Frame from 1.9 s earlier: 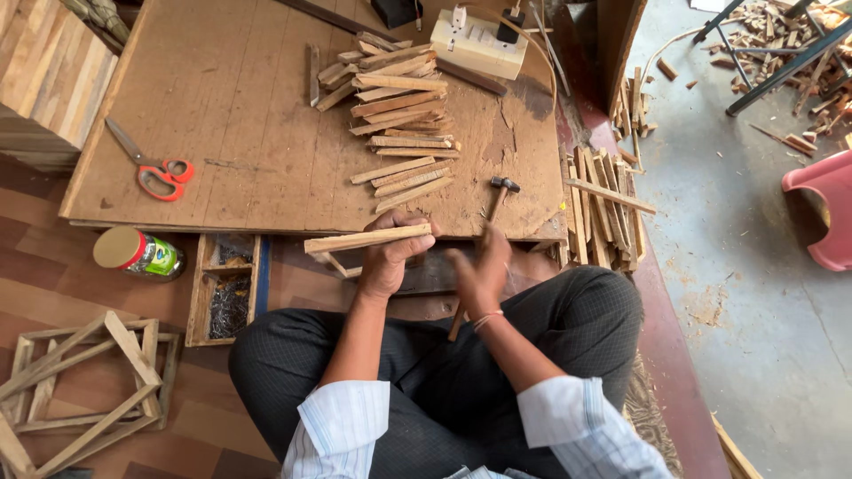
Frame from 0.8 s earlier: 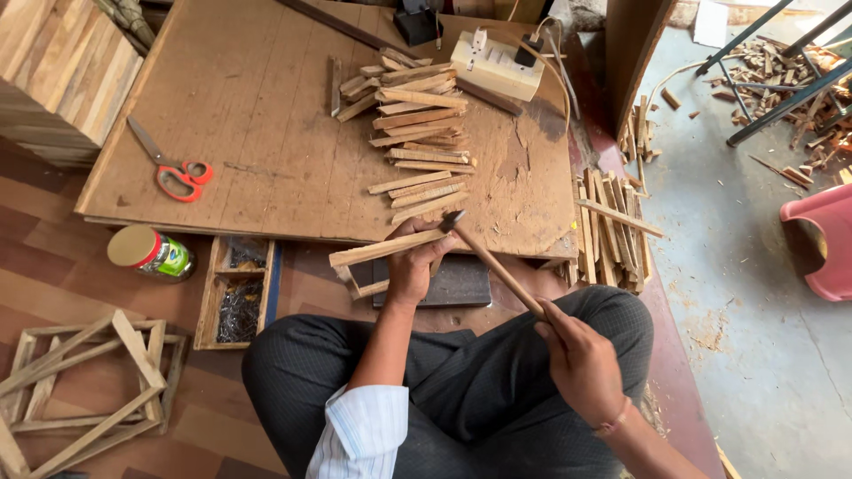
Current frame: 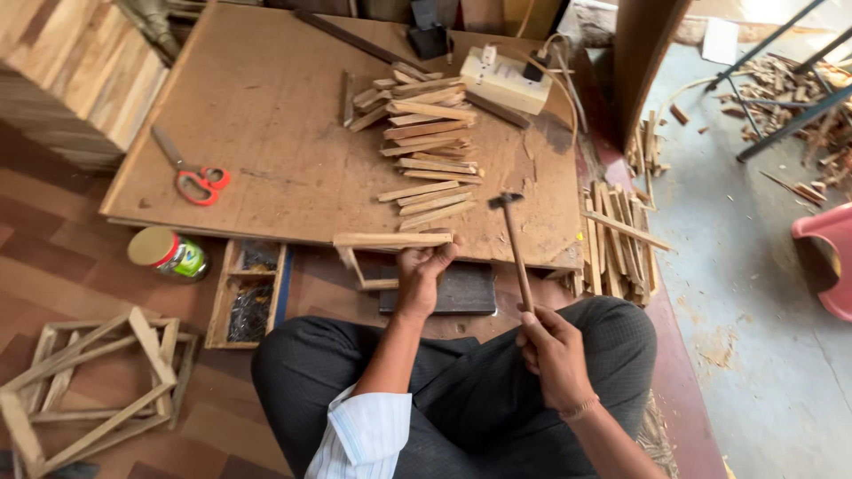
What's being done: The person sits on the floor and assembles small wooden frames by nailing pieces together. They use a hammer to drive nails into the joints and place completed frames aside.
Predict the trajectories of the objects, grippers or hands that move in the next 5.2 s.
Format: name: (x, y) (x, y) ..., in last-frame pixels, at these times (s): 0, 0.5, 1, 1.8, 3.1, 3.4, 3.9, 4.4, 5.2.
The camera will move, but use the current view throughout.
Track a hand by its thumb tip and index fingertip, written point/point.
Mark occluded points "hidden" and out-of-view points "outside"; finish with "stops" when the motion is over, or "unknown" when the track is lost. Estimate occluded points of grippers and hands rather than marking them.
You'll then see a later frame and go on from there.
small hammer with wooden handle: (518, 259) (516, 287) (530, 284) (530, 276) stops
rectangular wooden frame: (393, 257) (177, 264) (82, 383) stops
short wooden strip: (418, 189) (418, 189) (418, 189) (438, 163) (417, 258) (424, 254) (414, 254) (416, 253) (422, 251)
long wooden strip: (626, 230) (626, 230) (626, 230) (626, 230) (492, 258) (485, 259) (469, 259) (470, 256) hidden
left hand: (450, 247)/(451, 239) (294, 287)/(244, 249) (208, 311)/(176, 301) (418, 170)/(433, 151) (493, 260)/(487, 244) (491, 256)/(489, 234) (490, 255)/(489, 237) (491, 256)/(491, 235) (496, 248)/(494, 235)
right hand: (526, 316)/(517, 310) (504, 325)/(498, 320) (528, 309)/(534, 293) (643, 251)/(653, 246) (501, 269)/(509, 265) (485, 264)/(489, 252) (482, 267)/(486, 260) (485, 262)/(489, 254) (536, 259)/(554, 254)

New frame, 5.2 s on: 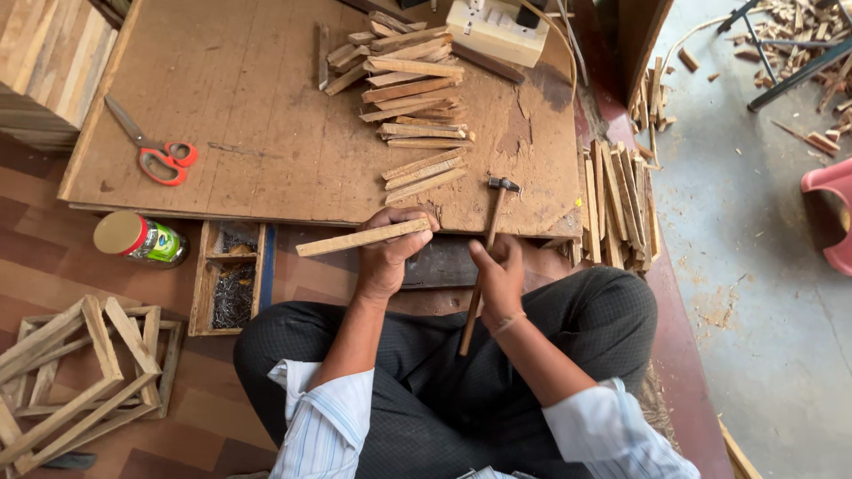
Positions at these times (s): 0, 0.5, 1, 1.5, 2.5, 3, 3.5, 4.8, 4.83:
small hammer with wooden handle: (486, 253) (504, 248) (488, 256) (527, 256) (487, 240) stops
short wooden strip: (363, 237) (373, 227) (366, 229) (363, 229) (350, 216) (508, 88) (498, 99) stops
long wooden strip: hidden hidden hidden hidden (430, 256) (545, 145) (536, 160) stops
short wooden strip: (422, 164) (422, 164) (422, 164) (422, 164) (422, 164) (422, 164) (433, 162) (370, 184) (368, 184)
long wooden strip: hidden hidden hidden hidden hidden hidden (662, 168) (657, 145) (612, 158)
left hand: (425, 235)/(422, 223) (422, 225)/(419, 212) (416, 222)/(416, 208) (414, 221)/(413, 215) (408, 199)/(407, 183) (419, 194)/(415, 174) (428, 182)/(425, 171) stops
right hand: (473, 241)/(492, 234) (534, 313)/(536, 283) (532, 315)/(536, 287) (536, 309)/(540, 281) (447, 303)/(466, 267) (532, 179)/(550, 182) (621, 212)/(643, 202) (654, 156)/(668, 139) (631, 168)/(645, 149)

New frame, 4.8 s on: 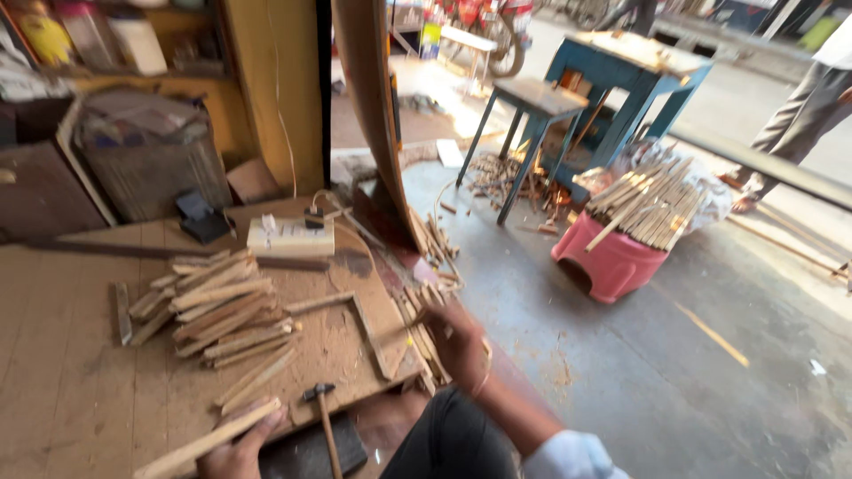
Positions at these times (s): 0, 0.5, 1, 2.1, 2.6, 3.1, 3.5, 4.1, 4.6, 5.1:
small hammer with wooden handle: (329, 434) (329, 434) (329, 434) (329, 434) (329, 434) (338, 423) (335, 438) (343, 431) (350, 437) (337, 478)
short wooden strip: (209, 438) (211, 453) (213, 470) (215, 476) (219, 475) outside outside outside outside (195, 445)
long wooden strip: (406, 327) hidden hidden (289, 427) (290, 424) hidden hidden hidden hidden hidden
left hand: (272, 416)/(267, 405) (281, 395)/(278, 383) (273, 436)/(266, 423) (276, 448)/(273, 429) (275, 446)/(274, 428) (264, 446)/(262, 438) (264, 442)/(262, 438) (260, 438)/(257, 431) (260, 440)/(253, 435) (265, 440)/(264, 428)
right hand: (422, 328)/(422, 313) (283, 437)/(273, 420) (307, 424)/(291, 422) (284, 450)/(287, 441) (284, 453)/(288, 435) outside/(364, 463) (384, 473)/(372, 442) (384, 461)/(379, 436) (379, 471)/(376, 457) (342, 419)/(353, 396)

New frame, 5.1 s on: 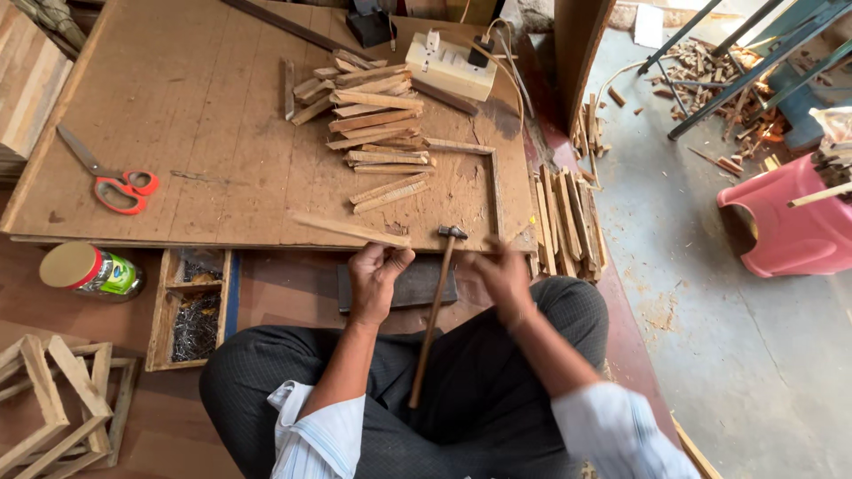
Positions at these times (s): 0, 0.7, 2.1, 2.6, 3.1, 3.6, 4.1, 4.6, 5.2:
small hammer with wooden handle: (434, 309) (434, 309) (434, 309) (434, 309) (434, 309) (434, 309) (516, 265) (535, 274) (486, 267)
short wooden strip: (461, 146) (465, 156) (360, 268) (360, 272) (360, 273) (365, 279) (365, 285) (363, 292) (356, 289)
long wooden strip: (497, 197) (525, 187) (327, 260) (337, 260) (339, 260) (343, 266) (335, 276) (329, 281) (326, 279)
short wooden strip: (350, 230) (381, 197) (370, 240) (380, 244) (380, 244) (385, 244) (383, 245) (377, 244) (371, 245)
long wooden strip: hidden (361, 280) (431, 243) hidden hidden hidden hidden hidden hidden
left hand: (411, 251)/(410, 240) (348, 227)/(352, 211) (423, 248)/(423, 231) (436, 249)/(436, 232) (437, 248)/(437, 231) (438, 248)/(440, 234) (439, 245)/(436, 238) (434, 238)/(431, 232) (430, 238)/(426, 230)
right hand: (469, 263)/(481, 248) (548, 179)/(553, 176) (423, 257)/(431, 256) (430, 257)/(434, 253) (431, 256)/(437, 254) (437, 275)/(455, 259) (524, 324)/(529, 297) (536, 320)/(540, 291) (527, 315)/(530, 291)

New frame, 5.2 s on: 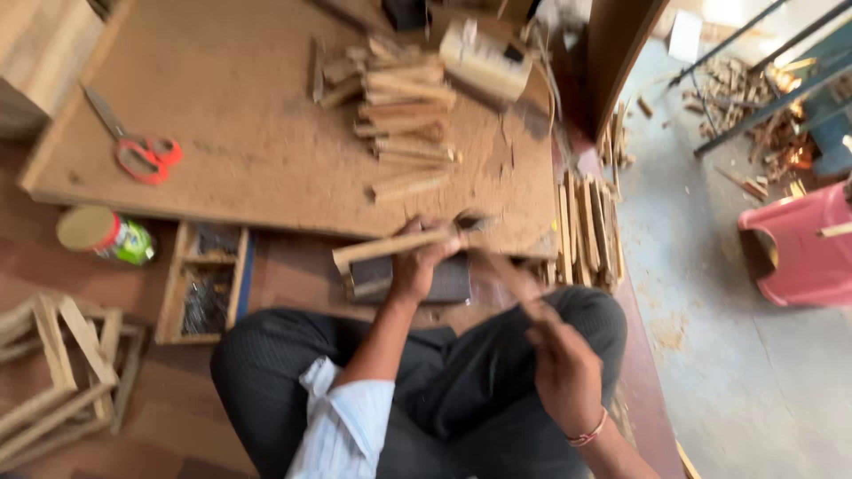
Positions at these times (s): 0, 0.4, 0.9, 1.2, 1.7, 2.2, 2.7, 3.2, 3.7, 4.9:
small hammer with wooden handle: (513, 282) (510, 276) (507, 263) (507, 274) stops
short wooden strip: (373, 286) (373, 289) (382, 268) (387, 255) (396, 235) (402, 240) (383, 220) (380, 218) (381, 221) (382, 246)
long wooden strip: (345, 274) (342, 278) (404, 269) (437, 265) (438, 283) (439, 303) (429, 290) (434, 285) (434, 276) hidden
short wooden strip: (393, 245) (387, 247) (395, 236) (384, 224) hidden hidden hidden (417, 304) hidden (367, 277)
long wooden strip: hidden hidden hidden hidden hidden (359, 224) (347, 216) (349, 225) (347, 227) (337, 258)
left hand: (452, 244)/(450, 234) (448, 243)/(447, 237) (411, 238)/(414, 230) (386, 241)/(394, 218) (413, 252)/(422, 243) (429, 276)/(431, 258) (410, 253)/(409, 239) (411, 250)/(408, 236) (418, 251)/(414, 234) (440, 264)/(438, 245)
right hand: (544, 332)/(550, 308) (522, 334)/(520, 321) (444, 304)/(475, 281) (436, 312)/(444, 295) (454, 298)/(465, 269) (446, 306)/(450, 295) (428, 290)/(436, 283) (431, 286)/(439, 276) (430, 281)/(437, 269) (442, 271)/(442, 263)

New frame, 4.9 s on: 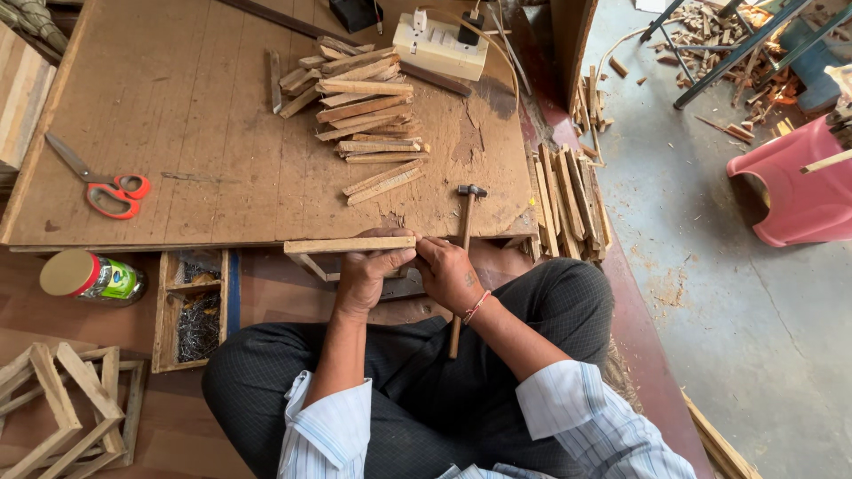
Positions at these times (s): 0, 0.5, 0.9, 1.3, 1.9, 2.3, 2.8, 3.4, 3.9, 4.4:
small hammer with wooden handle: (462, 259) (462, 259) (457, 261) (474, 265) (471, 269) (455, 271) (470, 258) (451, 258) (449, 247) (442, 252)
short wooden strip: (350, 245) (348, 245) (346, 254) (340, 256) (340, 256) (338, 258) (346, 253) (329, 195) outside hidden
short wooden strip: (339, 277) (337, 277) (332, 293) (328, 299) (327, 298) (327, 299) (333, 298) hidden hidden hidden
long wooden strip: (307, 263) (305, 264) (301, 285) (297, 293) (297, 295) (298, 294) (280, 240) (257, 174) hidden hidden
left hand: (409, 254)/(404, 236) (407, 253)/(406, 237) (405, 251)/(404, 243) (399, 242)/(396, 240) (400, 239)/(398, 238) (399, 240)/(397, 237) (406, 238)/(402, 236) (391, 241)/(362, 201) (126, 326)/(87, 307) (198, 259)/(177, 248)
right hand: (414, 261)/(413, 253) (415, 262)/(413, 250) (449, 273)/(443, 275) (513, 319)/(513, 290) (507, 324)/(508, 297) (501, 322)/(502, 297) (503, 317)/(501, 301) (440, 286)/(446, 272) (453, 265)/(456, 252) (459, 254)/(466, 236)

